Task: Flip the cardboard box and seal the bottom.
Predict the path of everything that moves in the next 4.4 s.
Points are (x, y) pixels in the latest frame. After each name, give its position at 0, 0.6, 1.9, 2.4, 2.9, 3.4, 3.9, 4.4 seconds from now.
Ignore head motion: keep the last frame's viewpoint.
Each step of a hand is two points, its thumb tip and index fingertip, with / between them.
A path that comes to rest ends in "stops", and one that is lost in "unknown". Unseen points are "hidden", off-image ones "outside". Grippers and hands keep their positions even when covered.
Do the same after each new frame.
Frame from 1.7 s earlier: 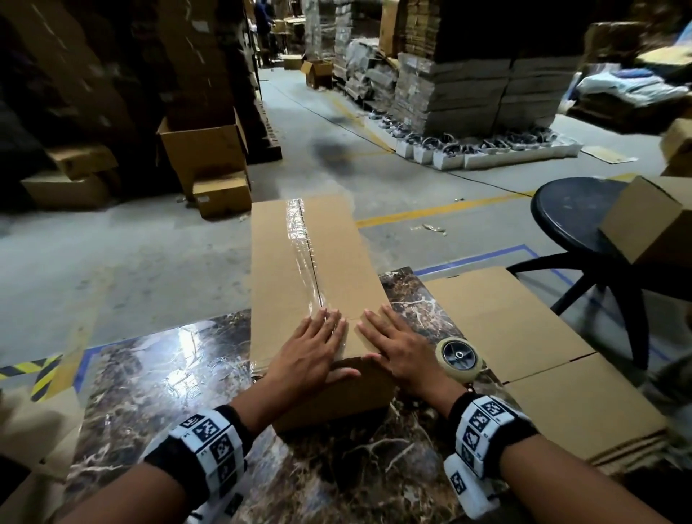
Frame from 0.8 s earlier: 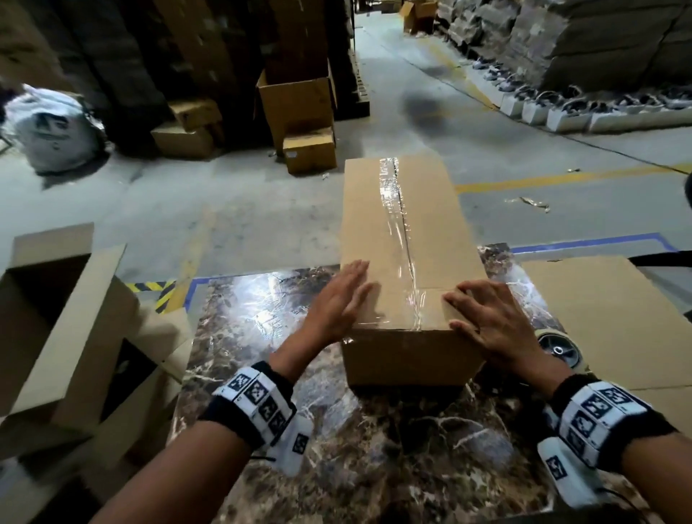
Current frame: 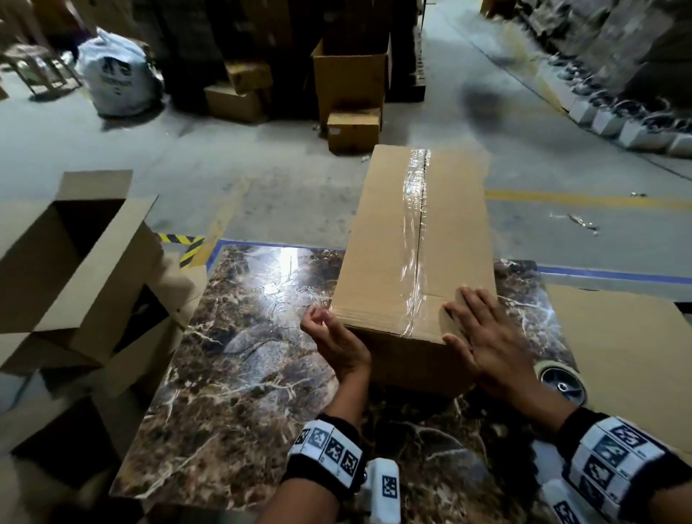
long brown cardboard box: (415, 270) (415, 270) (415, 270) (415, 270) (415, 270) (415, 270) (414, 273) (376, 308)
left hand: (322, 308)/(319, 304) (280, 283)/(258, 269) unknown
right hand: (447, 330)/(447, 305) (450, 339)/(449, 310) (447, 331)/(444, 309) (442, 330)/(443, 307) (430, 304)/(439, 290) (424, 333)/(431, 308) (461, 313)/(492, 290) (427, 312)/(458, 293)

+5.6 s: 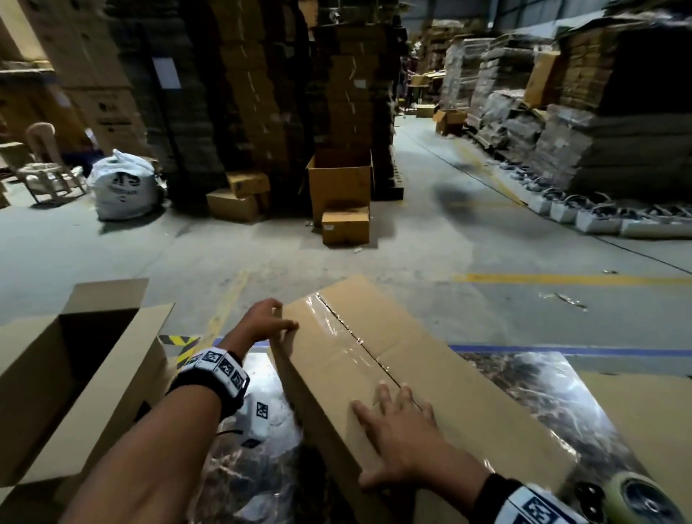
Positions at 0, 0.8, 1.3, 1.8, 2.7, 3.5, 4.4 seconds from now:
long brown cardboard box: (402, 411) (409, 403) (418, 411) (451, 423) (475, 419) stops
tape dispenser with clear tape roll: (633, 505) (633, 505) (633, 505) (633, 505) (633, 505) (656, 518) (563, 396)
left hand: (296, 325)/(281, 312) (291, 381)/(277, 393) (316, 366)/(306, 358) (385, 430)/(370, 410) (628, 453)/(559, 399) (595, 448)/(550, 408) (528, 435)/(527, 429)
right hand: (359, 483)/(353, 397) (401, 412)/(406, 382) (423, 430)/(427, 388) (500, 432)/(535, 415) outside outside (632, 515)/(617, 481)

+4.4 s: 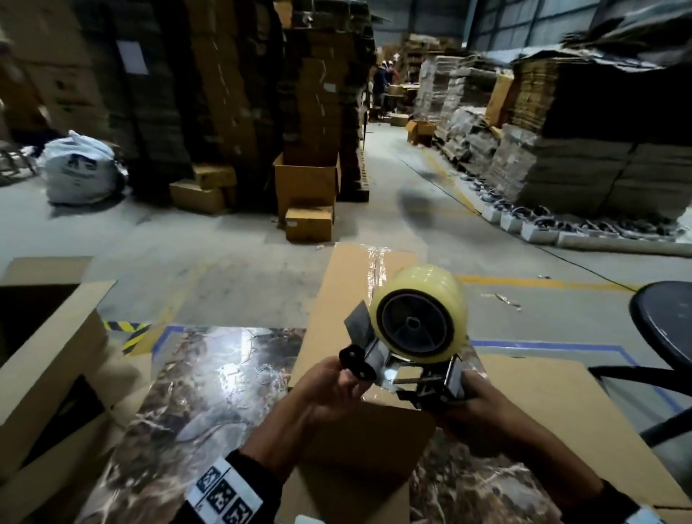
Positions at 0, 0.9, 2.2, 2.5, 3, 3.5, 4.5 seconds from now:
tape dispenser with clear tape roll: (413, 340) (380, 346) (386, 367) (378, 364) (364, 361) (386, 367) (415, 378)
left hand: (368, 359)/(372, 358) (248, 372)/(241, 360) (289, 409)/(281, 408) (271, 374)/(273, 391) (304, 376)/(309, 395) (302, 377)/(300, 392) (367, 409)/(365, 398)
right hand: (424, 408)/(419, 387) (404, 402)/(407, 398) (418, 407)/(420, 404) (415, 406)/(415, 398) (405, 403)/(416, 401) (434, 408)/(442, 408) (462, 418)/(460, 407)

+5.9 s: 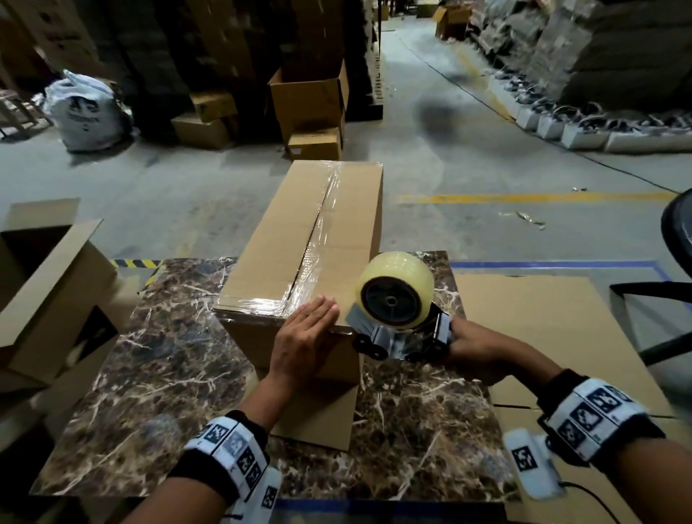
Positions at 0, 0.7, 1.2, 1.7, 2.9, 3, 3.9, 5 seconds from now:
tape dispenser with clear tape roll: (398, 310) (426, 361) stops
left hand: (336, 334)/(335, 308) (331, 340)/(335, 309) (326, 350)/(335, 309) (324, 340)/(336, 318) (315, 327)/(317, 302) (312, 334)/(319, 301) (281, 326)/(308, 277) (257, 293)/(273, 283)
right hand: (422, 359)/(423, 345) (411, 392)/(413, 396) (423, 351)/(432, 363) (354, 292)/(361, 298) (348, 290)/(371, 284) (340, 283)/(373, 267) (308, 321)/(338, 294) (338, 280)/(347, 278)

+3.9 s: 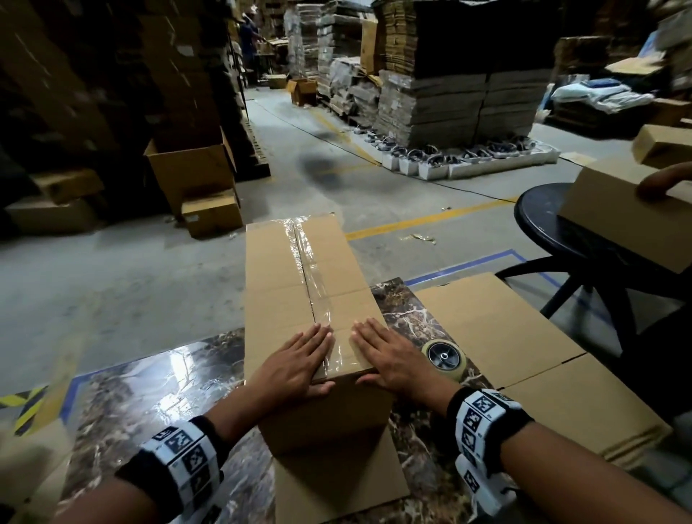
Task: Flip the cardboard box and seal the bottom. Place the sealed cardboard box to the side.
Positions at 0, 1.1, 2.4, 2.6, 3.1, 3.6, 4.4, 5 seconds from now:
long brown cardboard box: (314, 346) (314, 346) (314, 346) (316, 339) (289, 335) (255, 377) (221, 370) (182, 428)
left hand: (337, 388)/(332, 332) (296, 364)/(299, 350) (296, 364)/(287, 350) (273, 367)/(270, 346) (224, 369)/(227, 367) (215, 509)/(228, 503) (140, 445)/(150, 448) (105, 443)/(89, 420)
right hand: (354, 375)/(360, 340) (364, 325)/(367, 321) (332, 349)/(345, 319) (362, 339)/(386, 319) (365, 303)/(358, 306) (247, 442)/(273, 362) (242, 419)/(237, 381) (142, 507)/(142, 473)

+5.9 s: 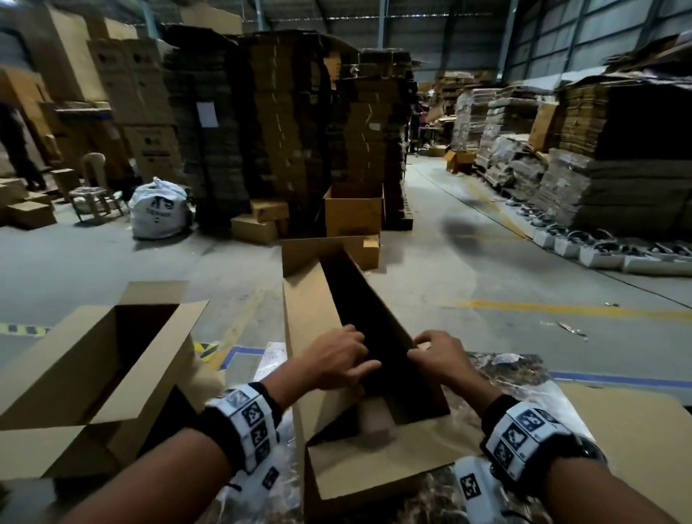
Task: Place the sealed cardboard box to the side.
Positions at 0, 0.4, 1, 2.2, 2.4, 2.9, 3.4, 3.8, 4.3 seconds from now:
long brown cardboard box: (362, 378) (361, 379) (358, 380) (360, 384) (361, 391) (382, 408) (352, 347) (343, 317) (340, 333)
left hand: (379, 361)/(355, 369) (294, 368)/(280, 367) (240, 415)/(224, 393) (346, 443)/(318, 401) (367, 489)/(333, 443) (373, 497)/(346, 490) (324, 313)/(320, 305) (324, 283)/(314, 267) (307, 298)/(310, 294)
right hand: (410, 354)/(413, 347) (450, 343)/(448, 316) (480, 376)/(463, 350) (403, 418)/(396, 401) (408, 456)/(425, 438) (418, 486)/(444, 469) (363, 308)/(362, 299) (362, 297)/(365, 257) (373, 293)/(370, 282)

